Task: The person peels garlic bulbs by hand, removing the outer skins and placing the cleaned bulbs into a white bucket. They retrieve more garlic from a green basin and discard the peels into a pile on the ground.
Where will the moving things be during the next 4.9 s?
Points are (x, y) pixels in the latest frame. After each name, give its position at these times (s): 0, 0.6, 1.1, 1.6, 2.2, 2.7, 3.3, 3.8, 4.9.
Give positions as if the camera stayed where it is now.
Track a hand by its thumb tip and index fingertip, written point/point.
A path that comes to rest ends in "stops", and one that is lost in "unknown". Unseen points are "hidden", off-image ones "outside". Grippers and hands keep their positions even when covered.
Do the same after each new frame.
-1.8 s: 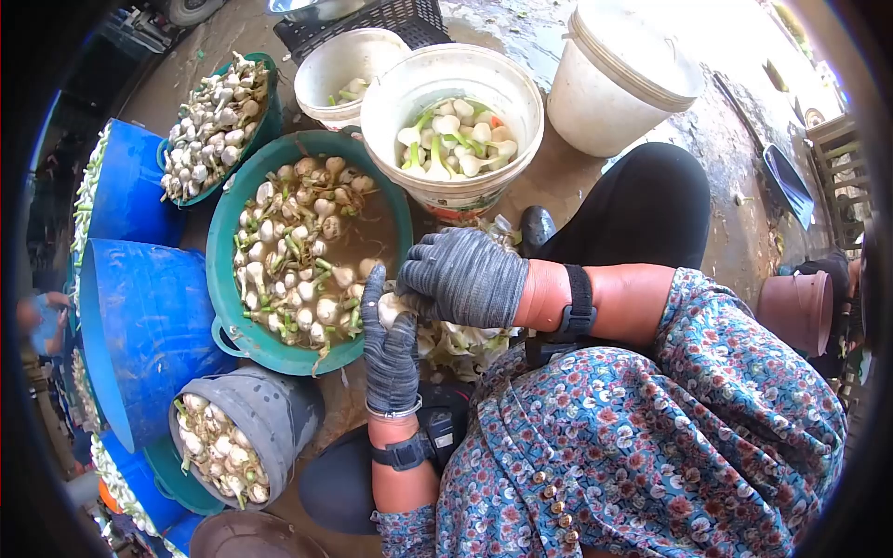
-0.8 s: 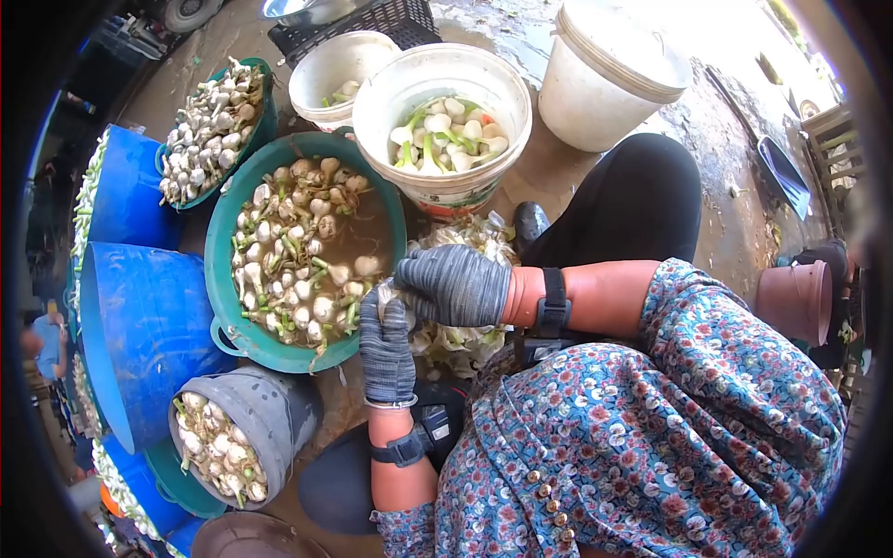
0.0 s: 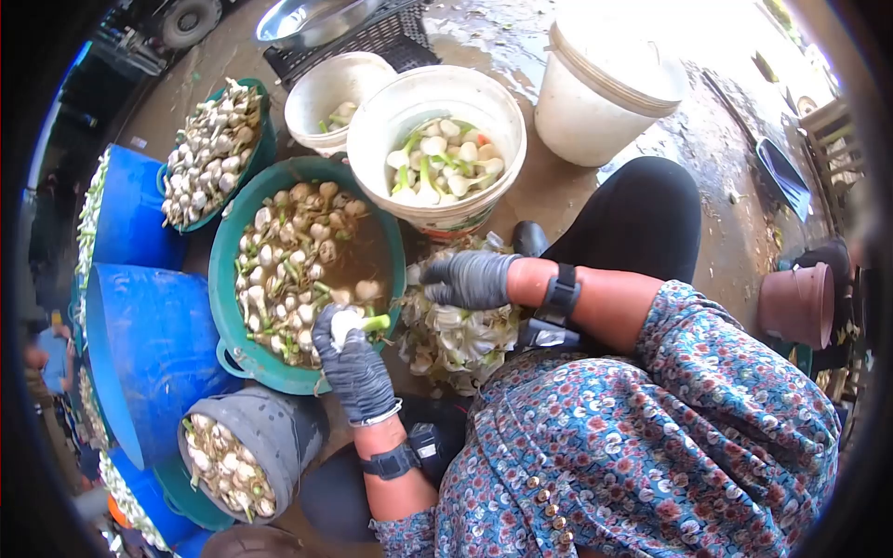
large garlic bulb with green stem: (367, 290) (367, 290) (333, 304) (334, 320) (363, 314) (349, 323) (362, 315) (364, 340) (389, 344)
left hand: (352, 328)/(335, 308) (312, 355)/(290, 343) (313, 357)/(304, 346) (335, 330)/(337, 314) (369, 329)/(346, 309) (348, 348)/(337, 315) (362, 337)/(335, 307) (339, 354)/(348, 306) (408, 351)/(376, 311)
right hand: (429, 299)/(425, 281) (351, 223)/(357, 232) (338, 319)/(349, 309) (356, 320)/(332, 292) (387, 293)/(390, 288) (410, 243)/(416, 238) (397, 273)/(403, 272) (392, 317)/(379, 299) (404, 323)/(410, 311)

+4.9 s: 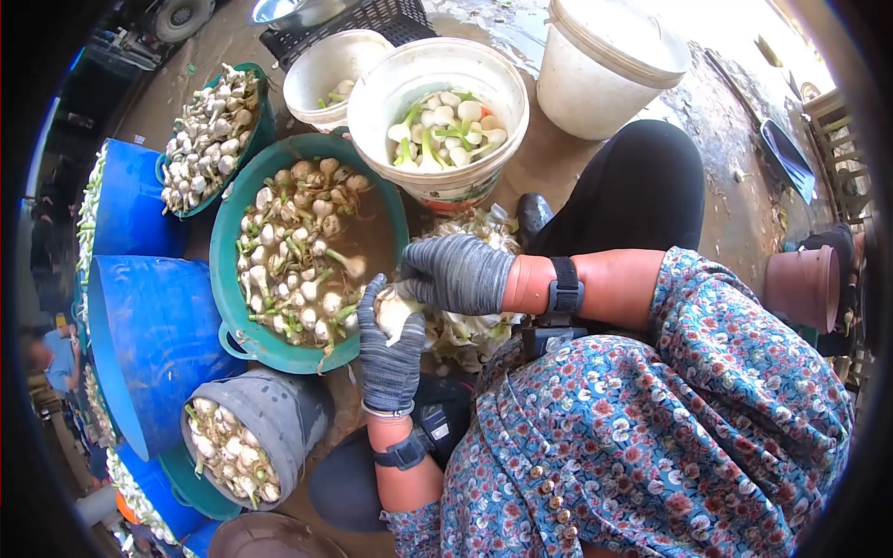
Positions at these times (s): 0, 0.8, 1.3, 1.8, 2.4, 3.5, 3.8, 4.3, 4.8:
large garlic bulb with green stem: (393, 312) (373, 309) outside hidden hidden hidden hidden hidden hidden
garlic bulb with long stem: (354, 266) (354, 266) (354, 266) (354, 266) hidden (366, 290) (362, 302) (376, 308) (399, 308)
left hand: (413, 319)/(380, 278) (361, 298)/(357, 286) (317, 315)/(342, 299) (296, 354)/(316, 334) (315, 320)/(327, 308) (370, 301)/(347, 291) (350, 325)/(342, 288) (372, 316)/(361, 279) (403, 315)/(370, 274)
right hand: (408, 290)/(414, 278) (406, 306)/(424, 308) outside outside (367, 281)/(346, 265) (378, 275)/(384, 265) (398, 231)/(407, 231) (398, 299)/(393, 285) (398, 266)/(401, 262)

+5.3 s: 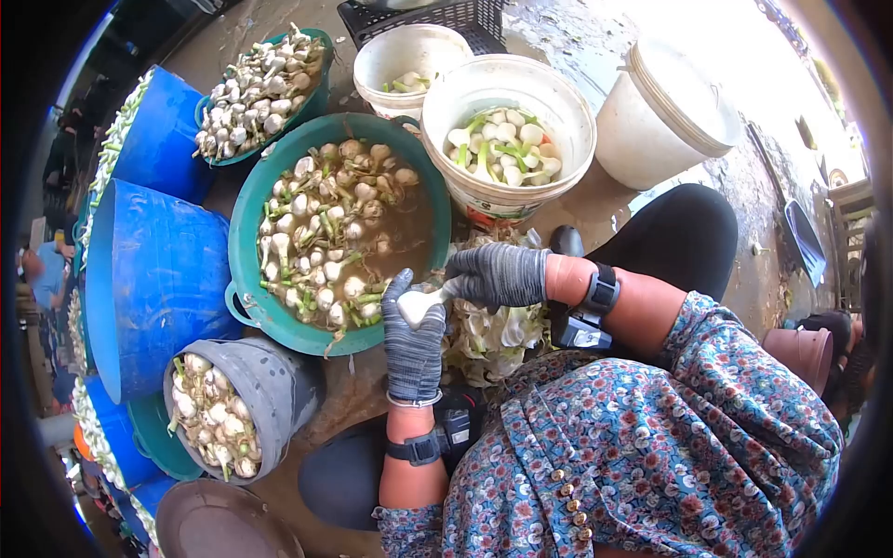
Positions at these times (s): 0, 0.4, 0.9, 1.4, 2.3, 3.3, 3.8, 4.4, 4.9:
garlic bulb with long stem: (416, 306) (477, 123) hidden hidden hidden hidden hidden hidden hidden
garlic bulb with green stem: hidden hidden hidden (401, 292) (399, 294) (419, 315) (420, 315) (431, 312) (423, 299)
left hand: (434, 307)/(403, 274) (331, 331)/(314, 316) (343, 322)/(328, 309) (397, 302)/(386, 282) (408, 310)/(395, 274) (450, 316)/(435, 271) (448, 322)/(433, 282) (450, 328)/(427, 274) (446, 307)/(428, 277)
right hand: (447, 282)/(453, 284) (442, 161)/(428, 176) (361, 261)/(382, 261) (390, 260)/(422, 281) (451, 246)/(458, 246) (467, 308)/(462, 290) (460, 296)/(460, 284) (448, 283)/(453, 280) (450, 277)/(456, 278)

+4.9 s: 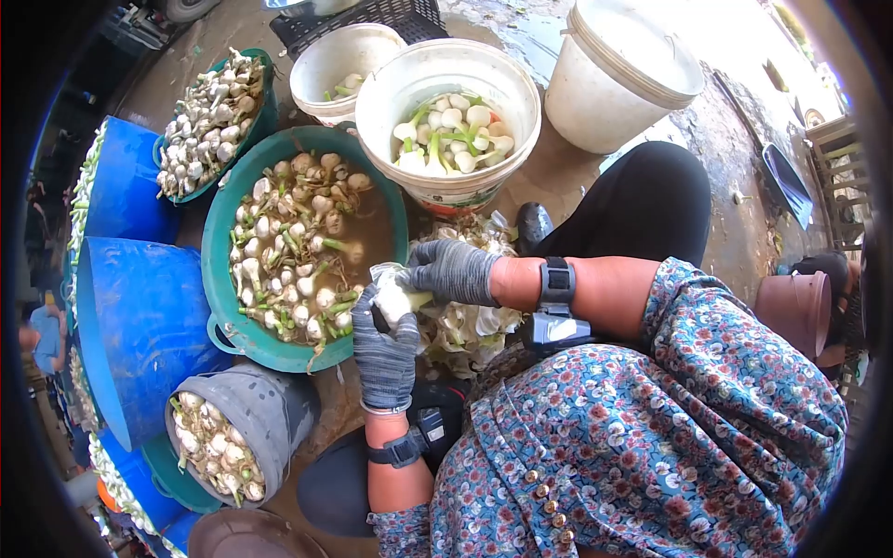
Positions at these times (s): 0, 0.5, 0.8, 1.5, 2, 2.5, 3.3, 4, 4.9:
garlic bulb with green stem: (393, 301) (375, 302) (398, 297) (498, 124) stops
garlic bulb with long green stem: (353, 251) (353, 251) (353, 251) (343, 279) (337, 297) (366, 289) (362, 313) (391, 325) (371, 309)
left hand: (402, 312)/(379, 285) (375, 310)/(363, 277) (407, 309)/(369, 270) (355, 327)/(333, 306) (331, 318)/(326, 306) (368, 302)/(355, 286) (348, 334)/(343, 289) (403, 332)/(374, 282) (389, 317)/(357, 296)
right hand: (400, 281)/(409, 280) (470, 281)/(473, 267) (404, 287)/(426, 287) (340, 255)/(329, 239) (333, 312)/(327, 292) (389, 297)/(375, 262) (413, 227)/(414, 219) (408, 307)/(399, 294) (388, 300)/(383, 288)

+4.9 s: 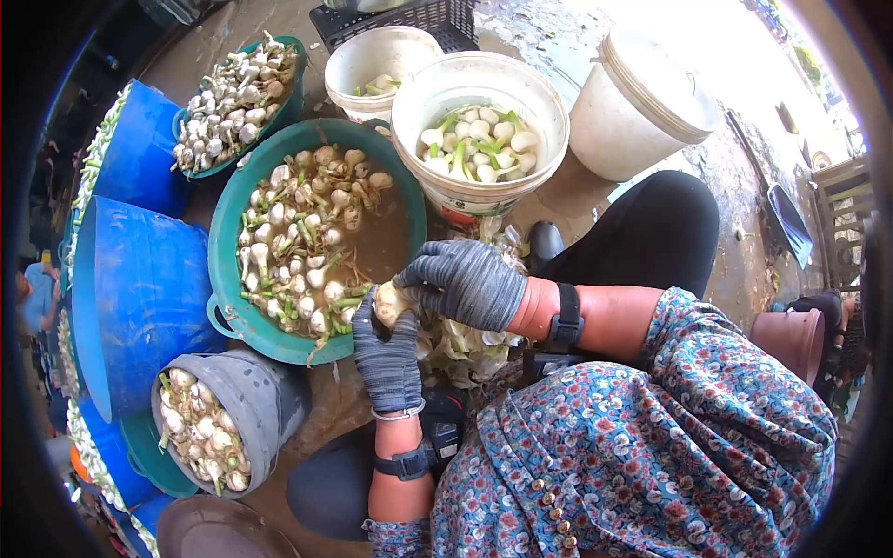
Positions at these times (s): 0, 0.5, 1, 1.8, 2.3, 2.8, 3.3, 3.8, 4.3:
garlic bulb with long green stem: (392, 303) (391, 301) (381, 342) (389, 314) (395, 318) (405, 303) (405, 257) (386, 290) (418, 311)
left hand: (407, 313)/(377, 289) (407, 313)/(378, 280) (383, 316)/(382, 307) (417, 315)/(384, 281) (426, 319)/(401, 295) (435, 317)/(402, 279) (402, 309)/(394, 282) (408, 298)/(394, 279) (441, 311)/(433, 279)
right hand: (414, 293)/(410, 281) (428, 227)/(434, 231) (417, 310)/(406, 288) (417, 296)/(424, 286) (425, 297)/(427, 284) (419, 277)/(423, 274) (433, 249)/(439, 249) (424, 287)/(437, 277) (459, 281)/(460, 276)

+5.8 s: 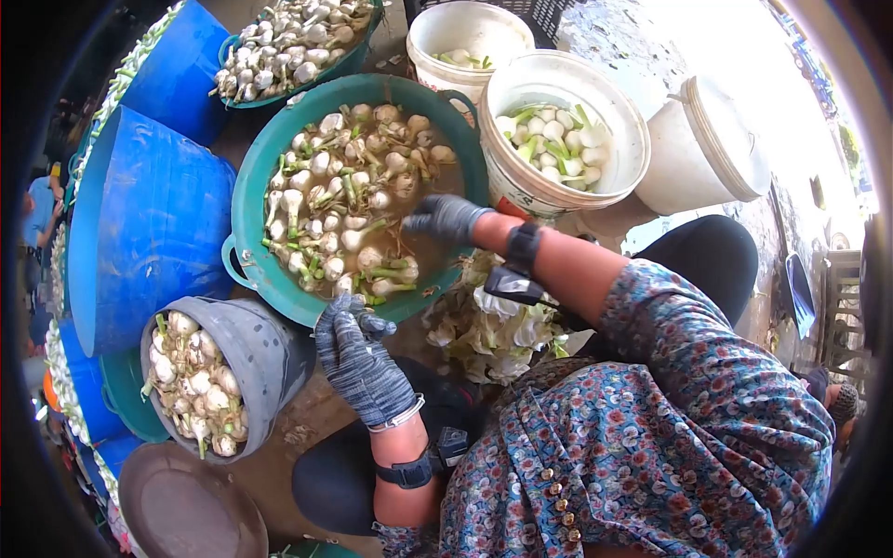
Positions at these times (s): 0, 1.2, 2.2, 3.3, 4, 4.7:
garlic bulb: hidden (464, 273) (457, 281) (491, 317) (500, 324) (514, 336)
left hand: (340, 314)/(342, 295) (473, 283)/(442, 261) (464, 293)/(433, 262) (495, 324)/(470, 264) (513, 338)/(483, 266) (516, 351)/(504, 277)
right hand: (405, 224)/(414, 220) (507, 272)/(506, 259) (502, 283)/(498, 269) (526, 308)/(519, 290) (511, 307)/(508, 290) (510, 317)/(505, 300)

